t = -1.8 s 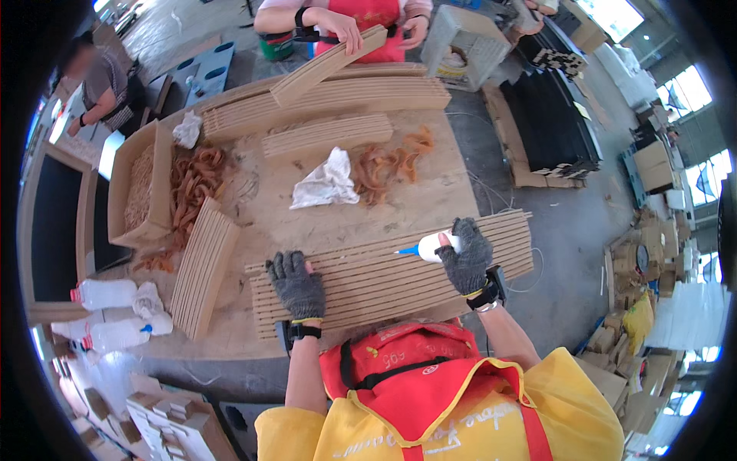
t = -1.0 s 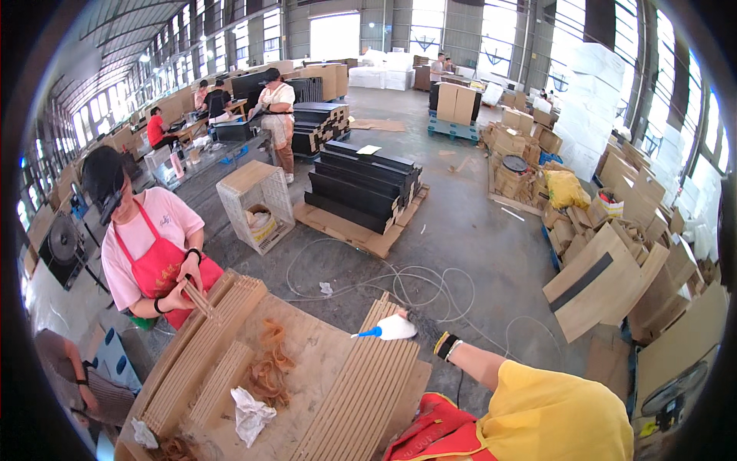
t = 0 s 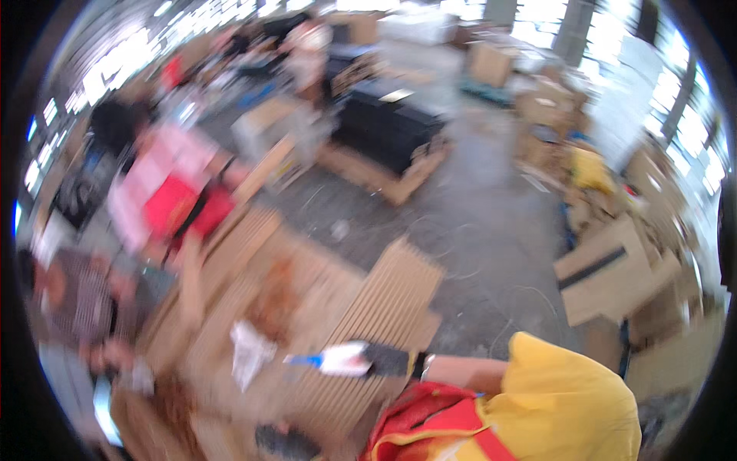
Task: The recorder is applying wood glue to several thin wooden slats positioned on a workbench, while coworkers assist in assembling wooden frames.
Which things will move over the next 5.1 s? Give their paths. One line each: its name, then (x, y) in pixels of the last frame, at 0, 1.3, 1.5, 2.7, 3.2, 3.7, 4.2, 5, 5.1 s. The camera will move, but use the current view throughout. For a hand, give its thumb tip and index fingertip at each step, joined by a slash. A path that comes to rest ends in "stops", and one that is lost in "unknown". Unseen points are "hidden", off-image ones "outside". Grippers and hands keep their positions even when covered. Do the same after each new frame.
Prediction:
white glue bottle with blue nozzle: (342, 360) (298, 401) (293, 406) (297, 402) (297, 394) (301, 395) (309, 384) (335, 349) (340, 343)
left hand: (287, 424)/(269, 422) (287, 425)/(289, 423) (289, 424)/(291, 423) (287, 426)/(290, 425) (284, 427)/(292, 425) (284, 427)/(290, 426) (284, 427)/(294, 428) (280, 431)/(268, 435) (280, 426)/(267, 430)
right hand: (350, 354)/(337, 352) (307, 407)/(296, 387) (302, 411)/(290, 393) (298, 404)/(294, 385) (299, 397)/(292, 375) (298, 395)/(296, 377) (305, 384)/(304, 366) (329, 343)/(331, 329) (333, 337)/(335, 323)

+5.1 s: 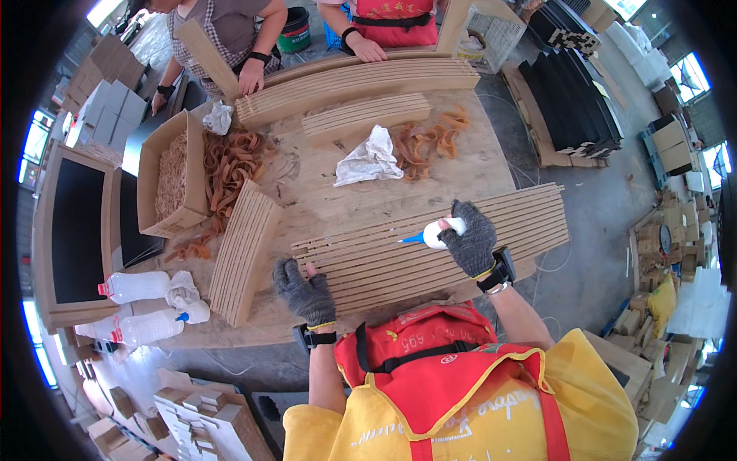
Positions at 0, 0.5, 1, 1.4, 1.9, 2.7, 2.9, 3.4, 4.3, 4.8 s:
white glue bottle with blue nozzle: (441, 233) (480, 221) (511, 213) (532, 206) (555, 201) (578, 199) (579, 199) (575, 195) (581, 194) (581, 191)
left hand: (308, 265)/(291, 261) (381, 234)/(369, 223) (422, 220)/(415, 210) (422, 221)/(413, 213) (419, 224)/(411, 215) stops
right hand: (441, 223)/(451, 212) (481, 210)/(488, 198) (512, 205)/(520, 190) (533, 199)/(539, 186) (558, 192)/(563, 179) (581, 191)/(586, 181) (582, 191)/(586, 182) (575, 199)/(579, 188) (584, 184)/(591, 181) (583, 184)/(588, 175)

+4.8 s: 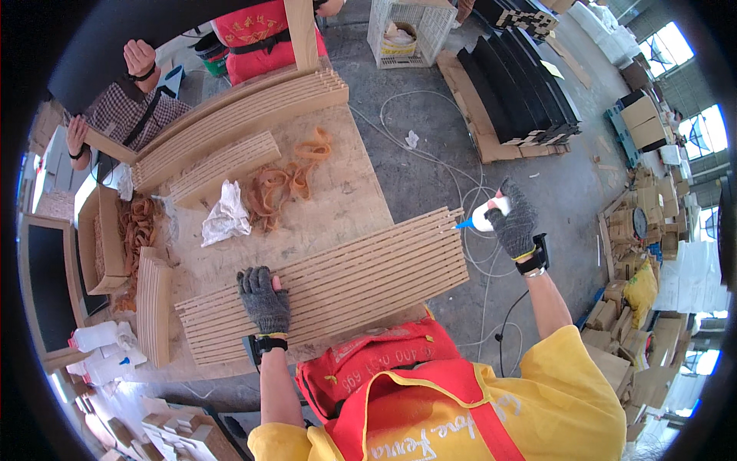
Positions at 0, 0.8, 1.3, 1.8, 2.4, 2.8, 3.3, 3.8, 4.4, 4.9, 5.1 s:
white glue bottle with blue nozzle: (487, 216) (491, 235) (382, 270) (282, 298) (242, 308) (243, 309) (268, 305) (269, 304) (262, 308) (265, 311) (270, 309)
left hand: (276, 278)/(266, 270) (281, 282)/(277, 280) (267, 307)/(248, 287) (223, 309)/(213, 298) (214, 308)/(208, 299) (203, 312)/(200, 305) (210, 315)/(211, 312) (208, 316)/(210, 314) (210, 315)/(211, 313) (210, 321)/(210, 317) (206, 326)/(209, 324)
right hand: (489, 206)/(498, 193) (499, 230)/(511, 221) (402, 261)/(385, 259) (302, 292)/(279, 291) (244, 302)/(245, 297) (247, 306)/(248, 295) (272, 301)/(272, 286) (273, 292)/(266, 294) (266, 305)/(266, 293) (268, 309)/(268, 292) (278, 307)/(272, 297)

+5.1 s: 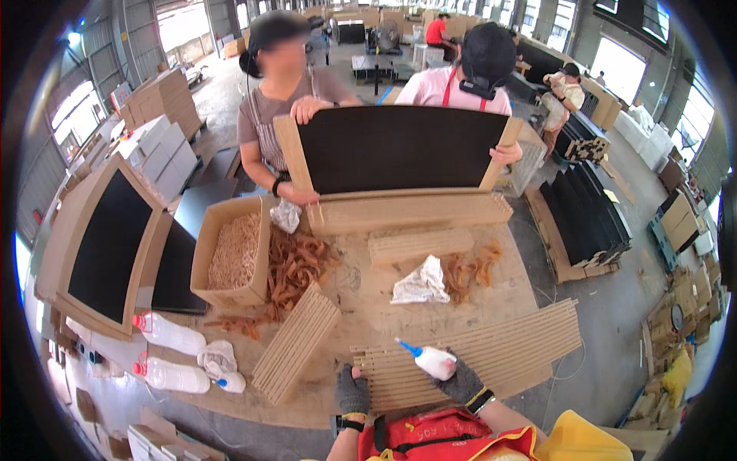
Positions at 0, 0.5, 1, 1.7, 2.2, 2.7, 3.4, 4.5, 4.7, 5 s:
white glue bottle with blue nozzle: (434, 362) (435, 365) (413, 367) (401, 361) (405, 363) (410, 361) (416, 358) (448, 354) (428, 354) (448, 355)
left hand: (358, 370)/(354, 370) (357, 365)/(352, 364) (359, 367)/(353, 365) (359, 366)/(355, 366) (360, 368)/(354, 367) (359, 367)/(354, 366) (357, 366)/(356, 370) (362, 362)/(358, 364) (331, 375)/(328, 370) (335, 366)/(325, 360)
right hand: (450, 358)/(436, 353) (443, 365)/(441, 352) (410, 371)/(424, 356) (397, 366)/(408, 345) (402, 367)/(410, 346) (407, 364)/(417, 343) (411, 360)/(428, 342) (446, 349)/(460, 337) (423, 354)/(437, 331) (445, 350)/(459, 332)

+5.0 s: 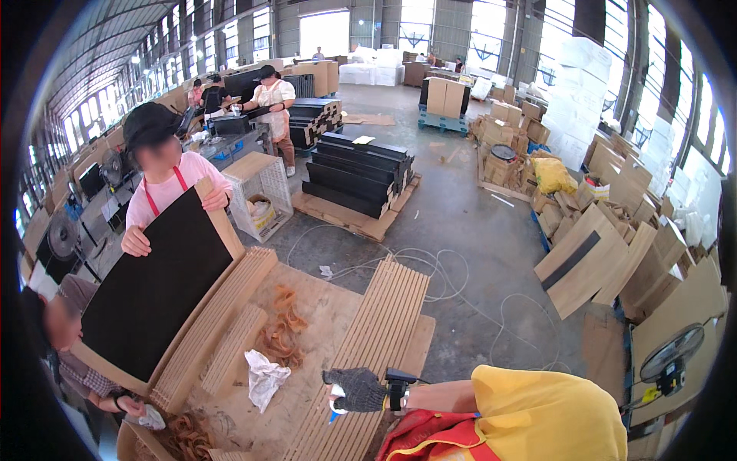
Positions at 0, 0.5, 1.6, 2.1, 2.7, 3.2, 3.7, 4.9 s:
white glue bottle with blue nozzle: (339, 400) (357, 359) (394, 278) (393, 276) (403, 252) (401, 250) (410, 255) (409, 250)
left hand: outside outside (294, 451)/(278, 454) (352, 363)/(333, 362) (351, 365)/(333, 363) (348, 366)/(331, 363) (356, 363)/(340, 364) (354, 372)/(337, 370)
right hand: (332, 400)/(326, 378) (352, 358)/(349, 342) (391, 277)/(388, 267) (388, 273)/(386, 261) (399, 249)/(397, 240) (399, 246)/(397, 237) (406, 249)/(400, 238) (405, 247)/(402, 234)

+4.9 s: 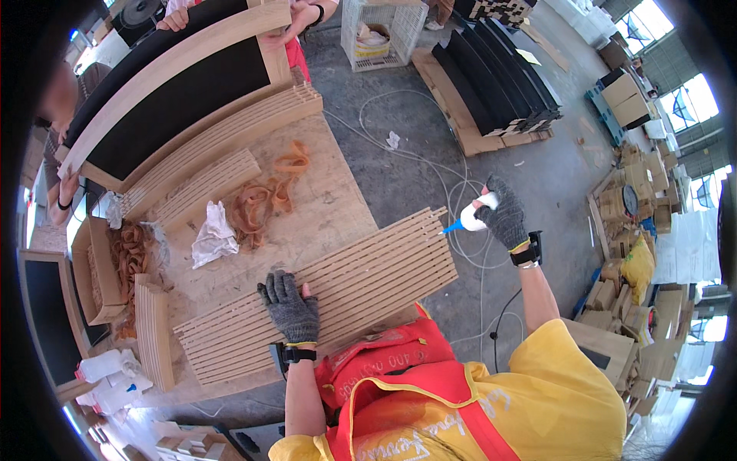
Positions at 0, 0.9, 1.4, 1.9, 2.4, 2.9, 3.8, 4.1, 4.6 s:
white glue bottle with blue nozzle: (476, 214) (455, 227) (355, 269) (276, 315) (279, 326) (273, 330) (252, 340) (233, 340) (210, 345)
left hand: (304, 287)/(288, 274) (319, 274)/(303, 262) (216, 327)/(195, 320) (211, 336)/(206, 330) (210, 340)/(207, 334) stops
right hand: (475, 206)/(486, 190) (452, 224)/(461, 214) (374, 252)/(360, 254) (280, 299)/(281, 303) (283, 312)/(287, 305) (277, 318)/(280, 311) (253, 329)/(261, 329) (230, 335)/(242, 324) (207, 343)/(210, 325)

